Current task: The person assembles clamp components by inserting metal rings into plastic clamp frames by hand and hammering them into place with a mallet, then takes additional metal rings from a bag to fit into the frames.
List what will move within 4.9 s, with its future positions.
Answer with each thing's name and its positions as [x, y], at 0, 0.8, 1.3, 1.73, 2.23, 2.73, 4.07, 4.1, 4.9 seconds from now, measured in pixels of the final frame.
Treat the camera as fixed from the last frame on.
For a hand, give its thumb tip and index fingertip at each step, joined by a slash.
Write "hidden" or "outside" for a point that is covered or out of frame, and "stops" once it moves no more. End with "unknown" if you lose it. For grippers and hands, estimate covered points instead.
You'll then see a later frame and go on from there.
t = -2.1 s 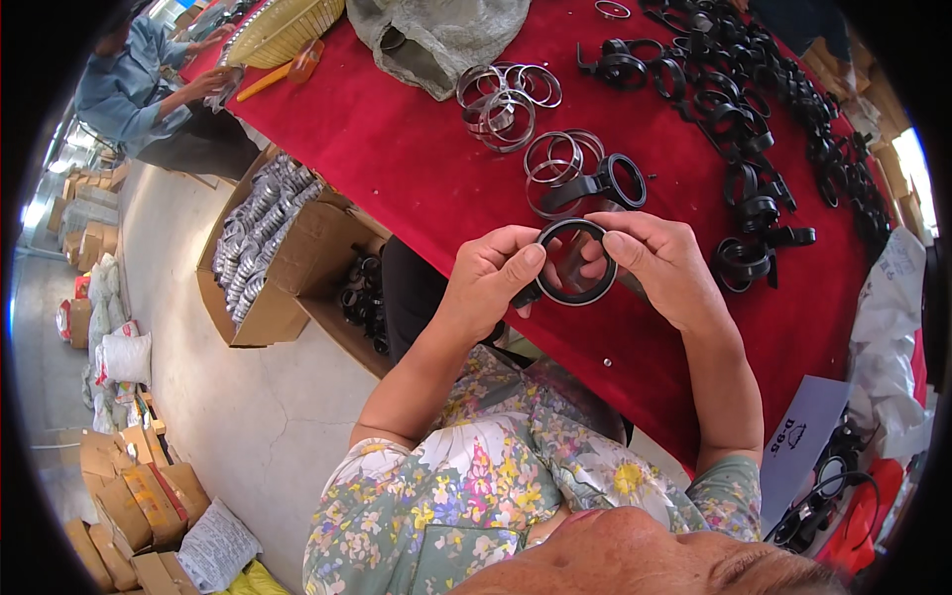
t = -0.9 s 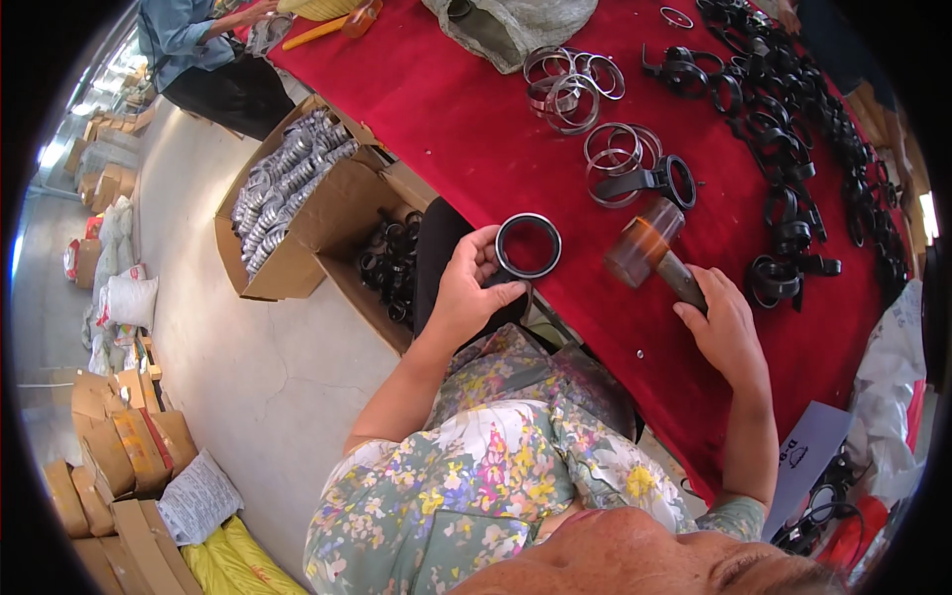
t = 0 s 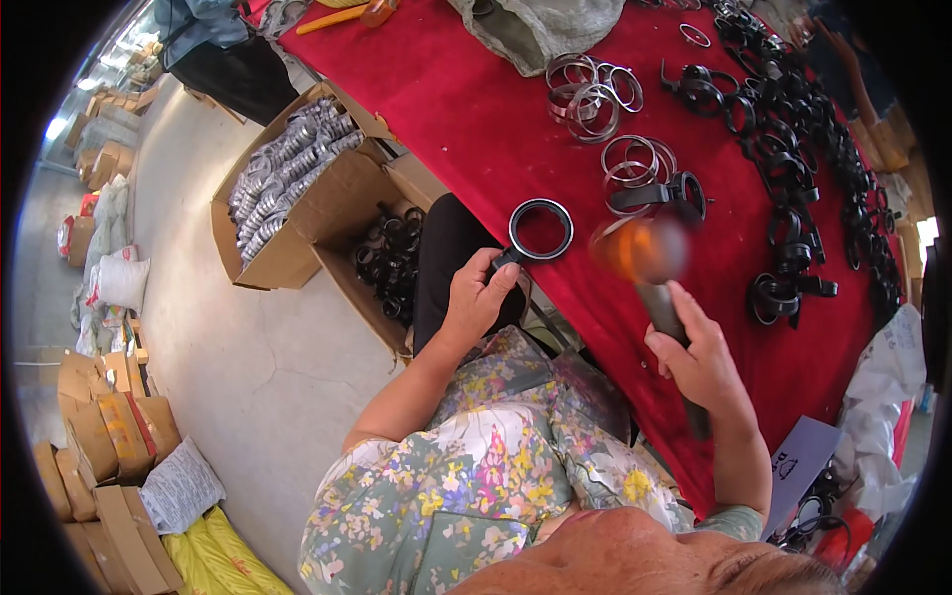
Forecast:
black plastic clamp frame with metal ring insert: [538, 232] [511, 251] [540, 231] [540, 232] [528, 243] [537, 232] [523, 242] [522, 243] [534, 225]
mallet with orange head: [653, 283] [565, 245] [542, 183] [545, 178] [509, 225] [605, 188] [519, 227] [516, 227] [633, 261]
left hand: [513, 267]/[507, 265] [521, 267]/[509, 262] [518, 270]/[498, 268] [520, 262]/[505, 259] [519, 264]/[510, 243] [516, 264]/[503, 258] [517, 259]/[505, 248] [518, 258]/[506, 244] [516, 257]/[501, 255]
right hand: [652, 340]/[659, 277] [588, 294]/[592, 237] [564, 219]/[560, 190] [572, 209]/[577, 174] [543, 273]/[540, 211] [619, 261]/[622, 203] [555, 257]/[562, 210] [553, 267]/[559, 222] [646, 306]/[653, 266]

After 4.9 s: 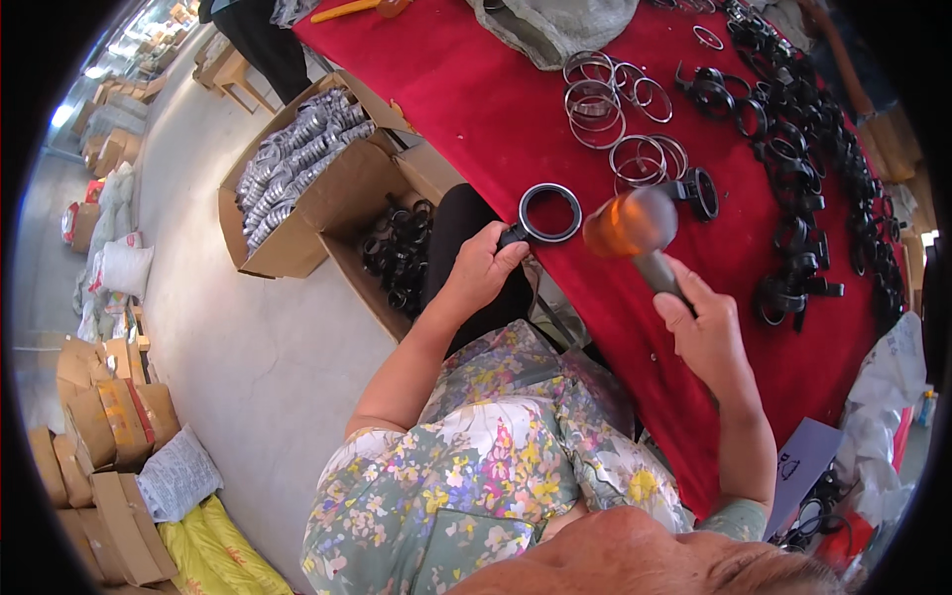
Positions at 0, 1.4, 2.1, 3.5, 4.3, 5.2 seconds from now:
mallet with orange head: [646, 253] [555, 145] [548, 180] [627, 237] [647, 260] [647, 260]
black plastic clamp frame: [695, 192] [695, 192] [695, 192] [695, 192] [698, 191] [734, 190]
left hand: [529, 246]/[513, 244] [521, 241]/[514, 239] [523, 238]/[516, 232] [490, 152]/[485, 143] [676, 201]/[669, 182] [699, 197]/[703, 171]
right hand: [657, 298]/[665, 259] [584, 194]/[589, 153] [574, 218]/[577, 183] [640, 274]/[654, 234] [697, 226]/[707, 209] [724, 223]/[735, 212]

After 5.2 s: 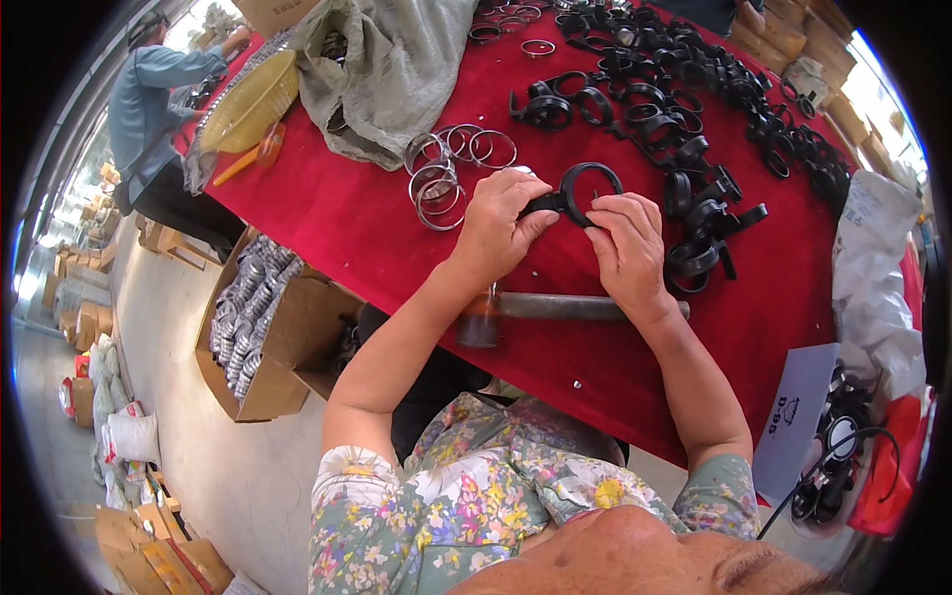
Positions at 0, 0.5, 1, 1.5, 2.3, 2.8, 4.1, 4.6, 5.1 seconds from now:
black plastic clamp frame: [583, 195] [505, 162] [449, 202] [443, 199] [455, 199] [481, 205] [486, 217] [481, 219] [493, 223]
silver metal ring: hidden hidden [546, 199] [551, 209] [517, 259] [538, 276] [548, 276] stops
left hand: [555, 220]/[547, 194] [480, 185]/[477, 158] [404, 211]/[435, 206] [427, 234]/[443, 227] [482, 257]/[466, 224] [504, 268]/[491, 234] [514, 274]/[499, 242] [516, 275]/[495, 242] [527, 279]/[507, 246]
right hand: [593, 229]/[594, 215] [600, 215]/[596, 192] [547, 235]/[548, 226] [566, 234]/[562, 239] [562, 280]/[553, 217] [542, 321]/[546, 230] [560, 325]/[556, 226] [560, 315]/[556, 224] [566, 305]/[553, 227]

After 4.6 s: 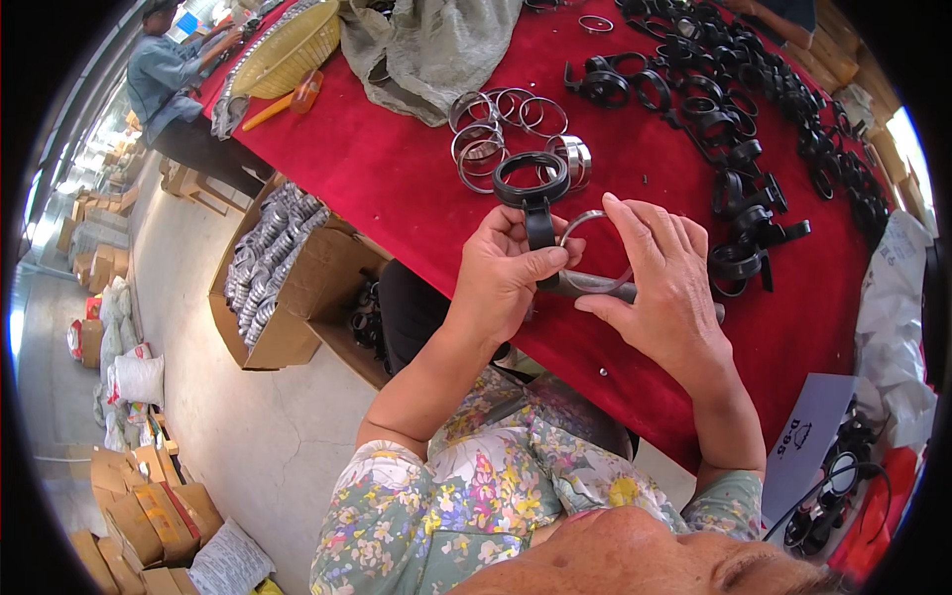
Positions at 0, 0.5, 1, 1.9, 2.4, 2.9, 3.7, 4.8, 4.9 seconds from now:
black plastic clamp frame: [533, 186] [545, 192] [558, 190] [540, 77] [533, 94] stops
silver metal ring: [597, 251] [599, 252] [613, 262] [612, 239] [612, 242] [612, 241] [613, 241] hidden hidden
left hand: [560, 250]/[541, 212] [571, 256]/[553, 218] [543, 238]/[555, 222] [539, 112]/[543, 108] [534, 137]/[540, 121] [533, 140]/[540, 128] stops
right hand: [599, 298]/[611, 203] [607, 288]/[608, 205] [624, 293]/[610, 212] [606, 265]/[615, 208] [607, 269]/[614, 211] unknown

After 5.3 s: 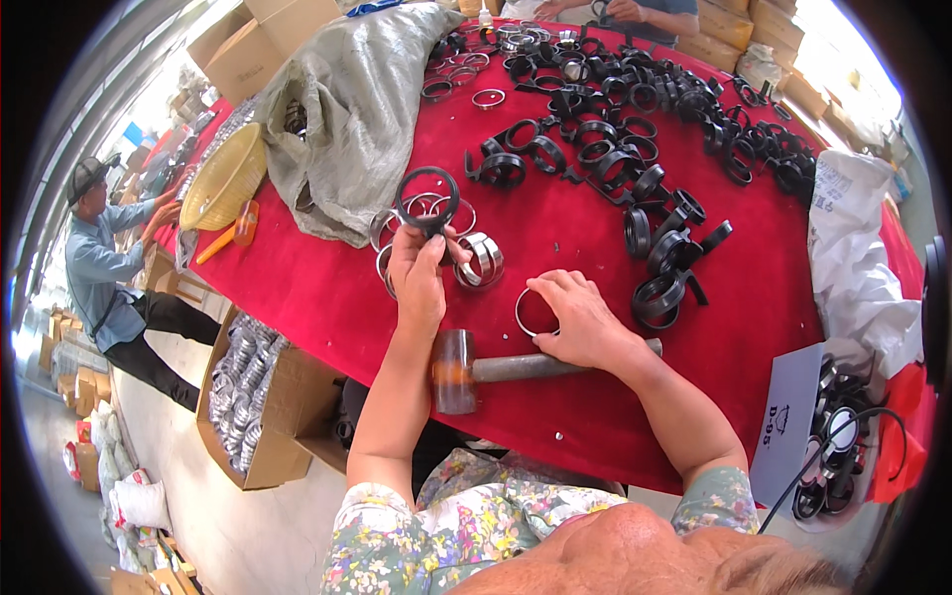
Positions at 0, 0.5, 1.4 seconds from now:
black plastic clamp frame: [427, 204] [514, 269] [555, 345]
silver metal ring: [540, 311] [572, 292] [557, 347]
left hand: [437, 238]/[437, 225] [502, 308]/[508, 286] [528, 386]/[540, 355]
right hand: [544, 335]/[535, 281] [583, 323]/[558, 248] [591, 365]/[533, 313]

